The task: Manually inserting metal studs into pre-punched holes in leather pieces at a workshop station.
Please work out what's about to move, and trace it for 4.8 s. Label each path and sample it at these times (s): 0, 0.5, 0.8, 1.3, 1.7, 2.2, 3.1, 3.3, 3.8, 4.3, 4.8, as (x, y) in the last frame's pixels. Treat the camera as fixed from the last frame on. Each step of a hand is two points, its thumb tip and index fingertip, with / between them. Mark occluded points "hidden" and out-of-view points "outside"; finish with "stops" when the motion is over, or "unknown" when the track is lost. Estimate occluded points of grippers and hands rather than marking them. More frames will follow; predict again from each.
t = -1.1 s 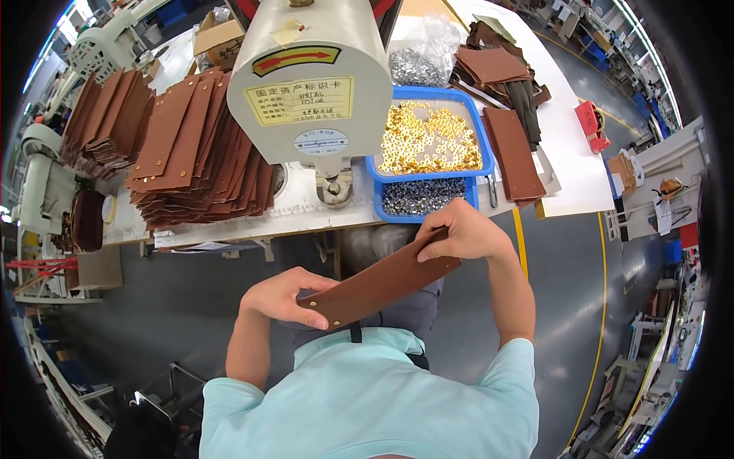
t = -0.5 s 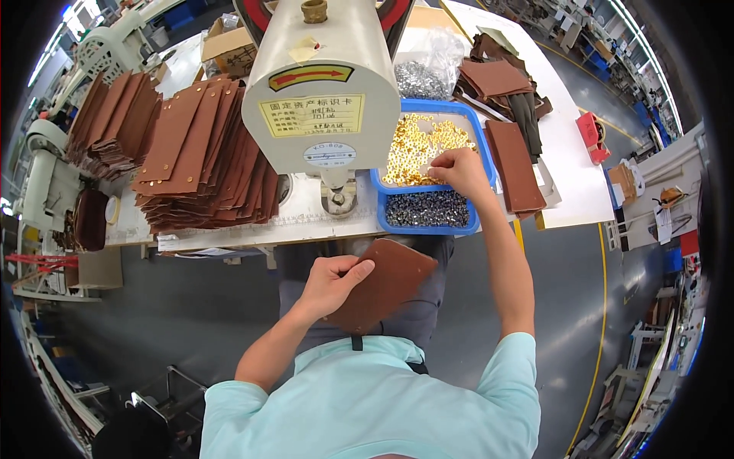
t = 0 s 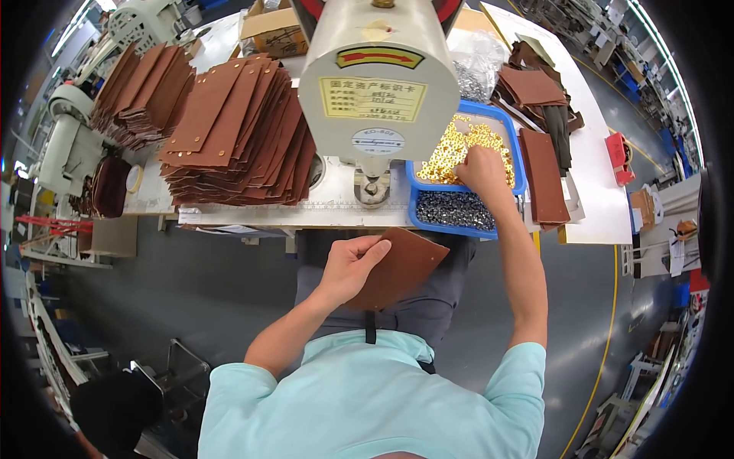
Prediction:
brown leather piece with white backing: (396, 270) (390, 275) (394, 279) (409, 274) (411, 293) (410, 293) (409, 294) (410, 292) (402, 284) (398, 281) (395, 262)
left hand: (386, 245)/(393, 241) (391, 249)/(400, 241) (397, 256)/(401, 247) (403, 281)/(410, 265) (400, 296)/(401, 289) (396, 296)/(399, 293) (397, 293)/(399, 287) (397, 292)/(399, 285) (393, 285)/(397, 274) (405, 289)/(404, 271) (380, 269)/(393, 252)
right hand: (466, 167)/(469, 167) (407, 250)/(404, 242) (407, 249)/(409, 237) (457, 217)/(455, 206) (459, 210)/(460, 207) (441, 235)/(441, 226) (413, 299)/(411, 277) (408, 299)/(407, 271) (411, 283)/(402, 270) (406, 282)/(404, 272) (470, 173)/(472, 171)

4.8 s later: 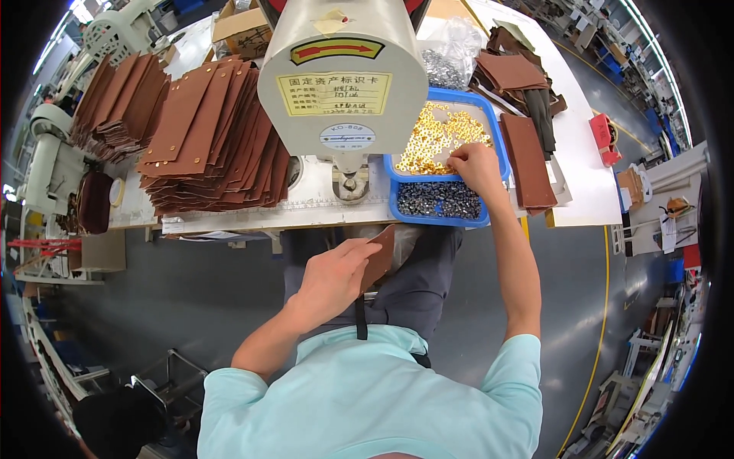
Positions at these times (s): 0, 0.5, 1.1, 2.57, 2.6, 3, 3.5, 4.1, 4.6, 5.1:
brown leather piece with white backing: (378, 256) (370, 254) (370, 257) (391, 263) (391, 259) (382, 257) (387, 260) (393, 274) (393, 283) (390, 281)
left hand: (364, 264)/(376, 246) (356, 254)/(359, 224) (356, 251)/(364, 232) (378, 276)/(382, 268) (377, 277)/(381, 270) (369, 280)/(371, 278) (376, 288)/(372, 288) (374, 282)/(372, 281) (380, 282)/(378, 280) (387, 285)/(380, 280)
right hand: (451, 161)/(452, 159) (450, 156)/(452, 160) (448, 154)/(451, 153) (430, 211)/(425, 203) (433, 208)/(429, 198) (433, 202)/(434, 197) (433, 203)/(434, 199) (424, 216)/(425, 211) (396, 274)/(392, 269) (393, 292)/(392, 268)

